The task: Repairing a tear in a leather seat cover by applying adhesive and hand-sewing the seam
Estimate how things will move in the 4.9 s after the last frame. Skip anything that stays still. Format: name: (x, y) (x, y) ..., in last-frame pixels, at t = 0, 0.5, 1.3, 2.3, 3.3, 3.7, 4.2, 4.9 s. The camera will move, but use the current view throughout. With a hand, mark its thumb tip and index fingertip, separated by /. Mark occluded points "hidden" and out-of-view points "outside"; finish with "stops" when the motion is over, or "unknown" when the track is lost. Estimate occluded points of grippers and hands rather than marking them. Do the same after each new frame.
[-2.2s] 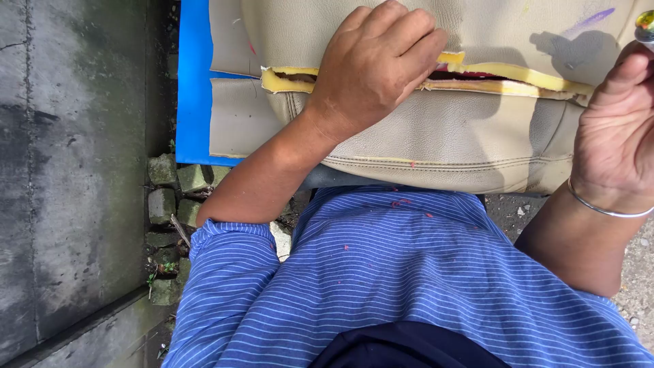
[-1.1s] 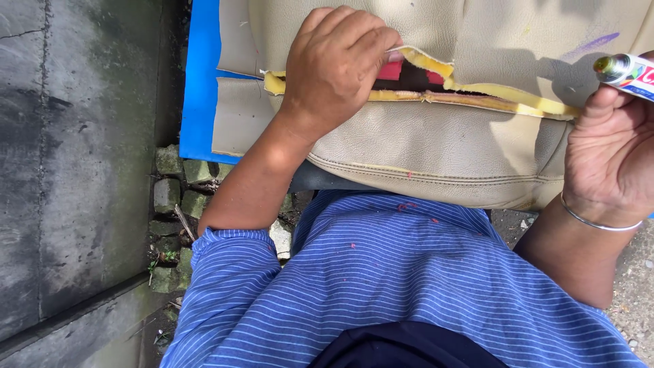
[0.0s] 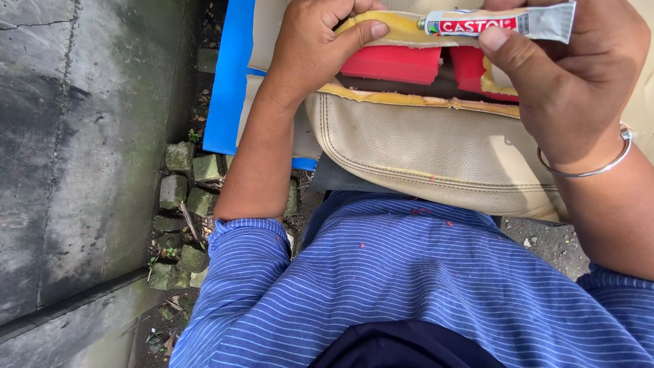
Castol glue tube: (493, 25) (461, 53) (465, 16) (399, 62) (438, 56) (433, 53) (417, 66) (393, 64)
beige leather seat cover: (460, 112) (450, 115) (455, 114) (412, 115) (437, 107) (435, 111) (424, 116) (408, 120)
left hand: (380, 23)/(383, 13) (367, 41)/(399, 27) (376, 16)/(360, 21) (381, 13)/(385, 16) (373, 64)/(370, 40) (373, 60)/(371, 42) (380, 83)/(375, 38) (374, 52)/(377, 29)
right hand: (484, 26)/(498, 10) (452, 53)/(467, 39) (451, 22)/(464, 2) (410, 75)/(408, 59) (427, 58)/(437, 43) (424, 51)/(433, 38) (421, 68)/(426, 60) (414, 81)/(398, 69)

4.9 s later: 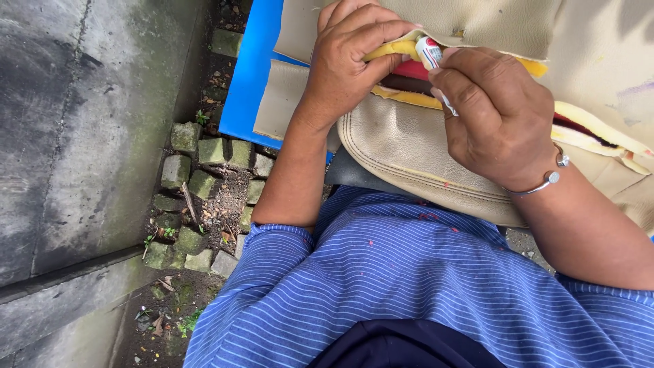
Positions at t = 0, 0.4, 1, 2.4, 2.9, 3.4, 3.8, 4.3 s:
Castol glue tube: (433, 63) (434, 61) (502, 52) hidden hidden hidden (583, 88) (470, 50)
beige leather seat cover: (434, 123) (437, 117) (476, 114) (489, 126) (495, 128) (472, 120) (469, 121) (464, 119)
left hand: (408, 49)/(416, 26) (407, 49)/(418, 26) (422, 48)/(432, 42) (436, 63)/(432, 59) (447, 68)/(446, 66) (383, 64)/(378, 56) (361, 69)/(345, 31) (340, 42)/(355, 44)
right hand: (453, 83)/(437, 69) (450, 83)/(442, 67) (493, 53)/(508, 33) unknown

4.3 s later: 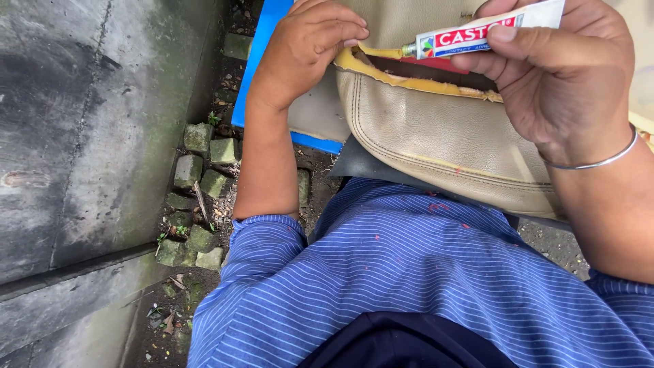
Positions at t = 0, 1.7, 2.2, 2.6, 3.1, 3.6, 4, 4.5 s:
Castol glue tube: (480, 34) (370, 47) (359, 50) (360, 53) (599, 43) outside outside hidden
beige leather seat cover: (475, 107) (496, 101) (498, 103) (501, 97) (476, 102) (453, 81) (536, 110) (536, 110)
left hand: (353, 34)/(366, 35) (369, 2)/(337, 12) (366, 7)/(339, 24) (363, 9)/(360, 18) (359, 27)/(378, 18) (321, 49)/(332, 52) (564, 108)/(577, 77) (593, 82)/(620, 75)
right hand: (496, 37)/(496, 17) (369, 89)/(360, 72) (361, 91)/(355, 76) (379, 74)/(361, 59) (636, 57)/(630, 25) outside outside unknown

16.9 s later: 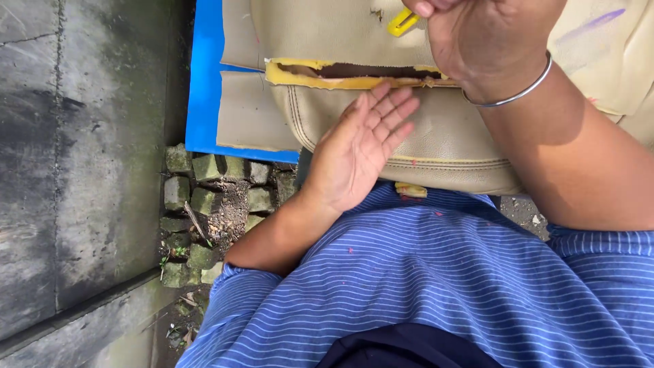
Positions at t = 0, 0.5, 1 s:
beige leather seat cover: (434, 92) (422, 106) (410, 105)
left hand: (361, 105)/(386, 87) (329, 71)/(373, 68) (331, 54)/(347, 16)

